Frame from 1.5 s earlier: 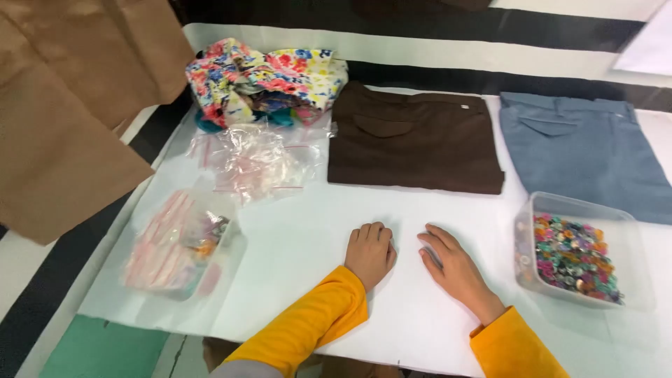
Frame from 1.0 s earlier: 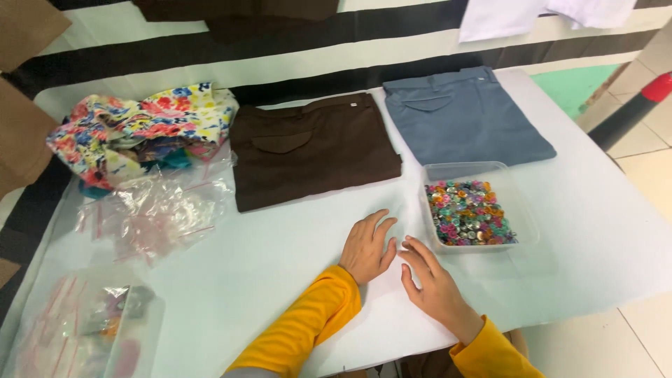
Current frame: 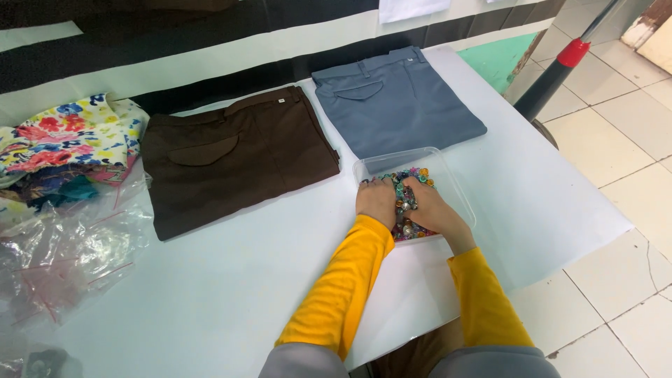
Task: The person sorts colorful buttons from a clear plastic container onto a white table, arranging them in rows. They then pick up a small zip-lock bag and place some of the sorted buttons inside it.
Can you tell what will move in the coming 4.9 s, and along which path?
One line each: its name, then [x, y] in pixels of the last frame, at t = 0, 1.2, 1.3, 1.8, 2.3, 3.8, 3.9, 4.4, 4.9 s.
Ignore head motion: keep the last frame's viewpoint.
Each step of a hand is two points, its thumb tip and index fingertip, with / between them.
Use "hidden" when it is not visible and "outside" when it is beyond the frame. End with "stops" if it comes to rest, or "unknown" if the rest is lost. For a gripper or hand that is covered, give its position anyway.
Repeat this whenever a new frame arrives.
left hand: [386, 203]/[385, 191] [410, 215]/[400, 178] [416, 221]/[395, 190] [393, 206]/[391, 194] [392, 195]/[391, 192] [395, 195]/[398, 179] [399, 198]/[402, 174] [409, 233]/[407, 197] [401, 206]/[395, 197]
right hand: [403, 212]/[400, 187] [413, 173]/[407, 164] [411, 173]/[404, 166] [396, 187]/[402, 180] [408, 190]/[409, 188] [430, 179]/[427, 170] [432, 179]/[431, 175] [423, 187]/[417, 192] [408, 212]/[405, 186]

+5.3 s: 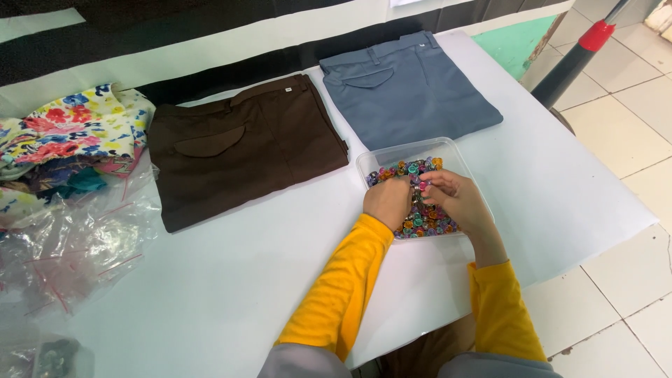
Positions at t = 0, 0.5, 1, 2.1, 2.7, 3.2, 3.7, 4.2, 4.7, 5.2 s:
left hand: [406, 190]/[401, 195] [405, 196]/[406, 176] [411, 201]/[407, 191] [409, 184]/[410, 183] [397, 169]/[399, 166] [404, 169]/[406, 165] [405, 173]/[407, 168] [401, 171]/[404, 163] [408, 175]/[411, 167] [397, 174]/[399, 166]
right hand: [428, 191]/[421, 177] [428, 192]/[422, 171] [423, 202]/[417, 187] [427, 183]/[424, 169] [409, 203]/[402, 190] [422, 182]/[417, 179] [429, 182]/[424, 173] [408, 215]/[408, 200] [427, 178]/[422, 172] [426, 177]/[423, 169]

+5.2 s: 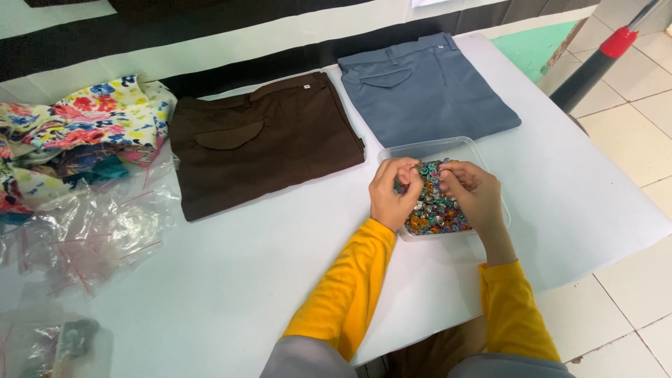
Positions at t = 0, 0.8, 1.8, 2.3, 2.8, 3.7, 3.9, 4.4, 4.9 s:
green translucent button: [418, 168] [310, 223] stops
green translucent button: [441, 173] [327, 217] [333, 217] stops
left hand: [414, 170]/[417, 162] [309, 225]/[309, 221] [314, 231]/[313, 217] [313, 228]/[313, 222] [314, 227]/[311, 218] [418, 219]/[422, 200] [423, 217]/[418, 191] [422, 206]/[418, 199] [431, 195]/[428, 181]
right hand: [443, 174]/[440, 167] [329, 220]/[325, 217] [330, 225]/[329, 215] [328, 220]/[327, 217] [326, 221]/[325, 216] [415, 237]/[419, 200] [422, 234]/[421, 194] [446, 199]/[437, 188] [450, 182]/[437, 176]

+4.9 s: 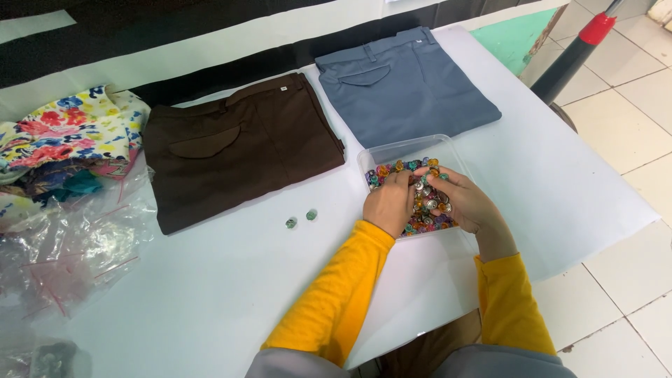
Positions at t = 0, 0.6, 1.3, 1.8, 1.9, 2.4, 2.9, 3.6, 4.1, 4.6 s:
left hand: [411, 191]/[408, 177] [409, 196]/[410, 183] [403, 208]/[404, 203] [401, 194]/[404, 181] [405, 199]/[405, 178] [410, 189]/[412, 184] [405, 179]/[411, 165] [405, 183]/[412, 173] stops
right hand: [427, 177]/[415, 171] [431, 191]/[421, 178] [435, 182]/[423, 171] [425, 194]/[419, 175] [417, 208]/[415, 189] [420, 187]/[417, 179] [420, 199]/[425, 183] [436, 185]/[428, 176] [439, 186]/[423, 178] [423, 194]/[420, 186]

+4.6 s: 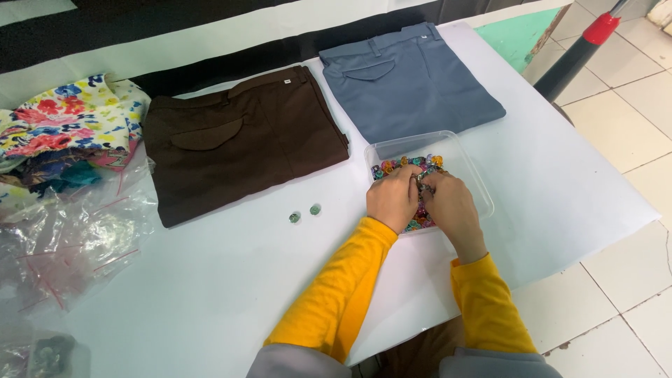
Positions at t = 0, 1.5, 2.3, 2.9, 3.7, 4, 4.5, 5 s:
green translucent button: hidden hidden hidden hidden [399, 179] [367, 186] [247, 223] [248, 223]
green translucent button: hidden hidden hidden hidden [429, 179] [423, 171] [300, 221] [265, 221]
left hand: [410, 181]/[417, 173] [411, 177]/[415, 169] [414, 188]/[418, 182] [417, 186]/[421, 180] [399, 176]/[404, 169] [367, 192]/[361, 173] [252, 223]/[254, 216] [254, 223]/[256, 212]
right hand: [427, 192]/[424, 184] [442, 177]/[429, 174] [424, 188]/[421, 186] [424, 188]/[425, 184] [432, 185]/[435, 167] [426, 178]/[430, 162] [305, 222]/[298, 216] [272, 221]/[267, 222]

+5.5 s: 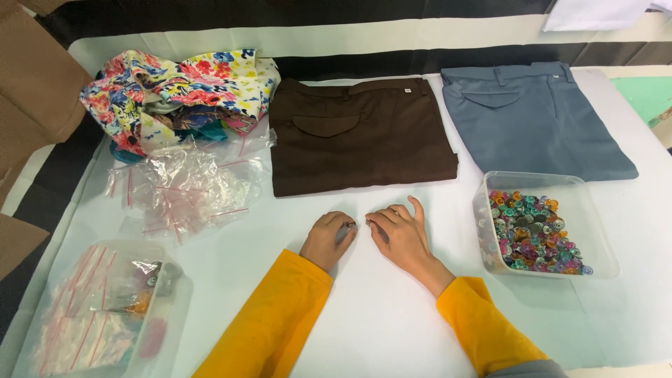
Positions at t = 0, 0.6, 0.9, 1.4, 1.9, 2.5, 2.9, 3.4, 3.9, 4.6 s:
left hand: [353, 230]/[353, 224] [346, 233]/[344, 217] [349, 233]/[346, 217] [345, 232]/[345, 215] [344, 230]/[343, 213] [344, 231]/[342, 214] [352, 235]/[353, 216] [458, 271]/[470, 263] [506, 232]/[511, 219] [515, 231]/[517, 217]
right hand: [372, 223]/[369, 220] [371, 225]/[369, 218] [378, 224]/[377, 214] [389, 228]/[390, 216] [405, 226]/[405, 205] [415, 225]/[410, 208] [414, 228]/[414, 205] [514, 224]/[509, 220] [498, 258]/[499, 221] [524, 238]/[520, 214]

